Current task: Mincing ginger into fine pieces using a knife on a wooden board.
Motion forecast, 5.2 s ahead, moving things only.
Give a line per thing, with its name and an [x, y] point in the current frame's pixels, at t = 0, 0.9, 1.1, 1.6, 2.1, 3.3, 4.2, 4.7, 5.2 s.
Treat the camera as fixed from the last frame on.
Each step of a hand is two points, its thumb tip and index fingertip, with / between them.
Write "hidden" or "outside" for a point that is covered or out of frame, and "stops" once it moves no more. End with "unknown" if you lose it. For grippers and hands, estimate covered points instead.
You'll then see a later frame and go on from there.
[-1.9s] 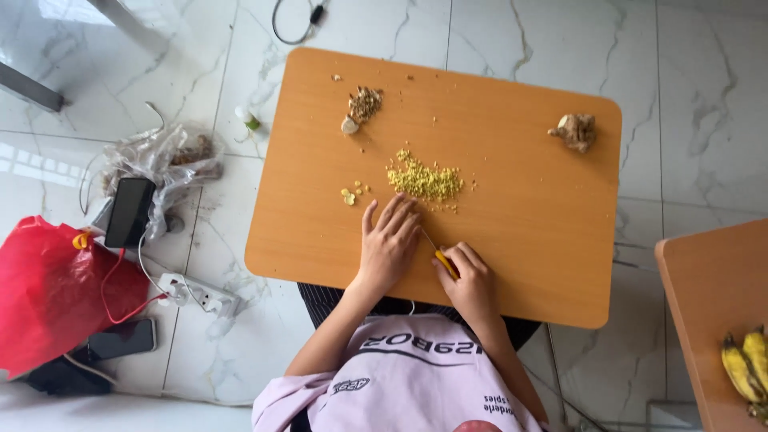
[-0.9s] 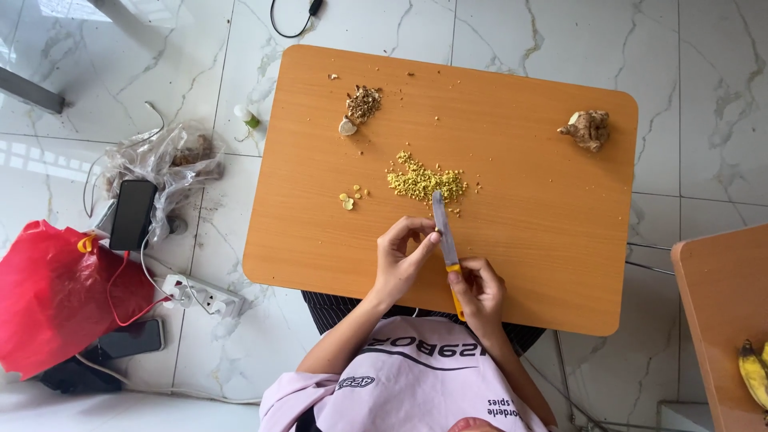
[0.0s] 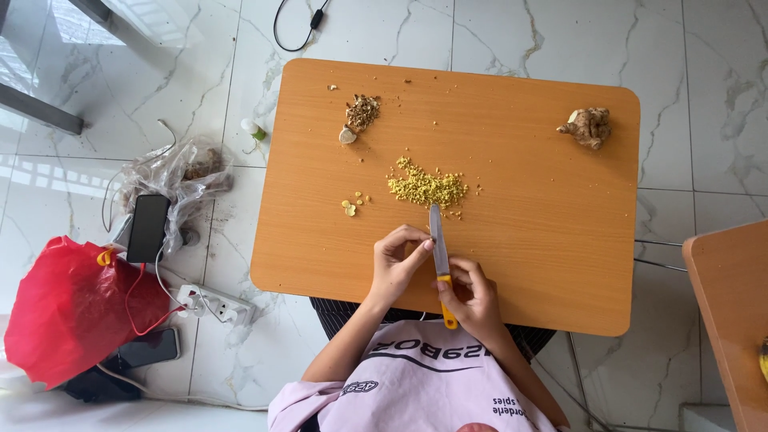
knife with yellow handle: [442, 266] [446, 267] [445, 269] [444, 268] [444, 273] [441, 291] stops
left hand: [433, 244]/[433, 242] [435, 251]/[435, 250] [435, 251]/[435, 251] [430, 246]/[433, 250] [430, 248]/[430, 252] [423, 269]/[424, 267] stops
right hand: [440, 282]/[445, 261] [448, 284]/[444, 250] [450, 281]/[440, 252] [445, 281]/[436, 252] [440, 286]/[439, 248] [431, 304]/[428, 260] [436, 306]/[430, 257] stops

